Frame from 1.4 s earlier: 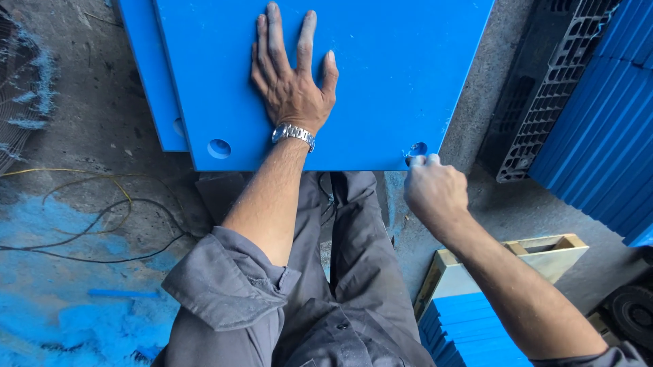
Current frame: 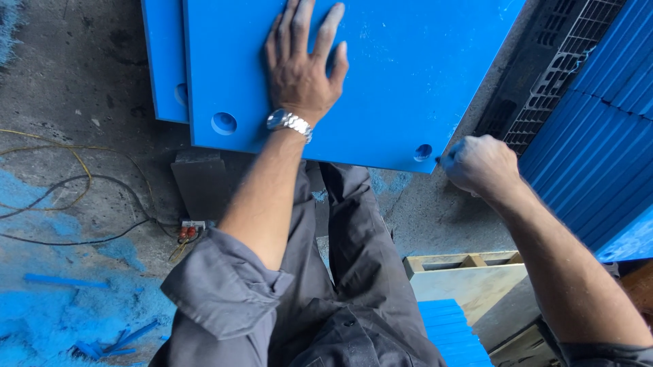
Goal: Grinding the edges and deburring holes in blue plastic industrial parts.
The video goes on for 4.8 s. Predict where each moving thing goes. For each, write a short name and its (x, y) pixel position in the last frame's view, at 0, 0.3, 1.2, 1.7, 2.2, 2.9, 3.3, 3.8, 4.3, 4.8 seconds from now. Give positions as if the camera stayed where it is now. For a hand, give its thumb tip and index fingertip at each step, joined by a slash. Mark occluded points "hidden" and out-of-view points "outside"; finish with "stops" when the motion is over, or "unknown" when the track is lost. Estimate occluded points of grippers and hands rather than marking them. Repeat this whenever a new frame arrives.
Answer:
black-handled deburring tool: (449, 160) (419, 77) outside outside outside outside (268, 101) (222, 109) (237, 150) (230, 111)
left hand: (344, 43)/(339, 7) (227, 23)/outside (233, 23)/outside (237, 24)/outside (233, 26)/outside (232, 26)/outside (243, 93)/(177, 53) (249, 142)/(180, 120) (261, 152)/(181, 119) (256, 153)/(183, 115)
right hand: (452, 154)/(467, 168) (409, 76)/(414, 72) outside outside outside outside (257, 109)/(267, 92) (226, 121)/(230, 101) (233, 152)/(258, 159) (225, 120)/(245, 117)

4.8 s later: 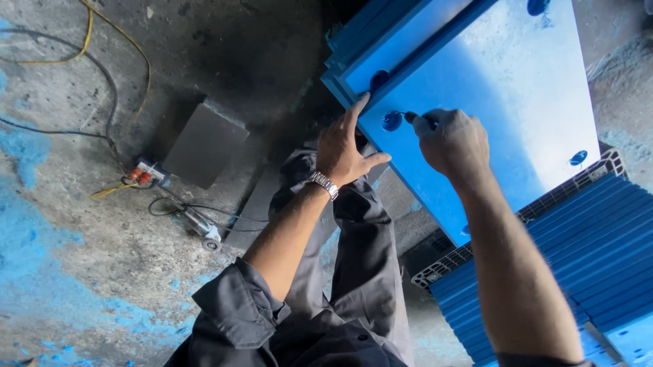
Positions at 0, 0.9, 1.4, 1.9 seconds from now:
blue plastic plate with four corner holes: (490, 109) (464, 152) (450, 161) (479, 307)
black-handled deburring tool: (419, 120) (508, 242) (481, 250) (443, 365)
left hand: (388, 159)/(365, 94) (362, 193)/(345, 172) (358, 137)/(347, 126) unknown
right hand: (415, 124)/(419, 131) (494, 236)/(492, 243) (479, 251)/(477, 249) (445, 360)/(438, 354)

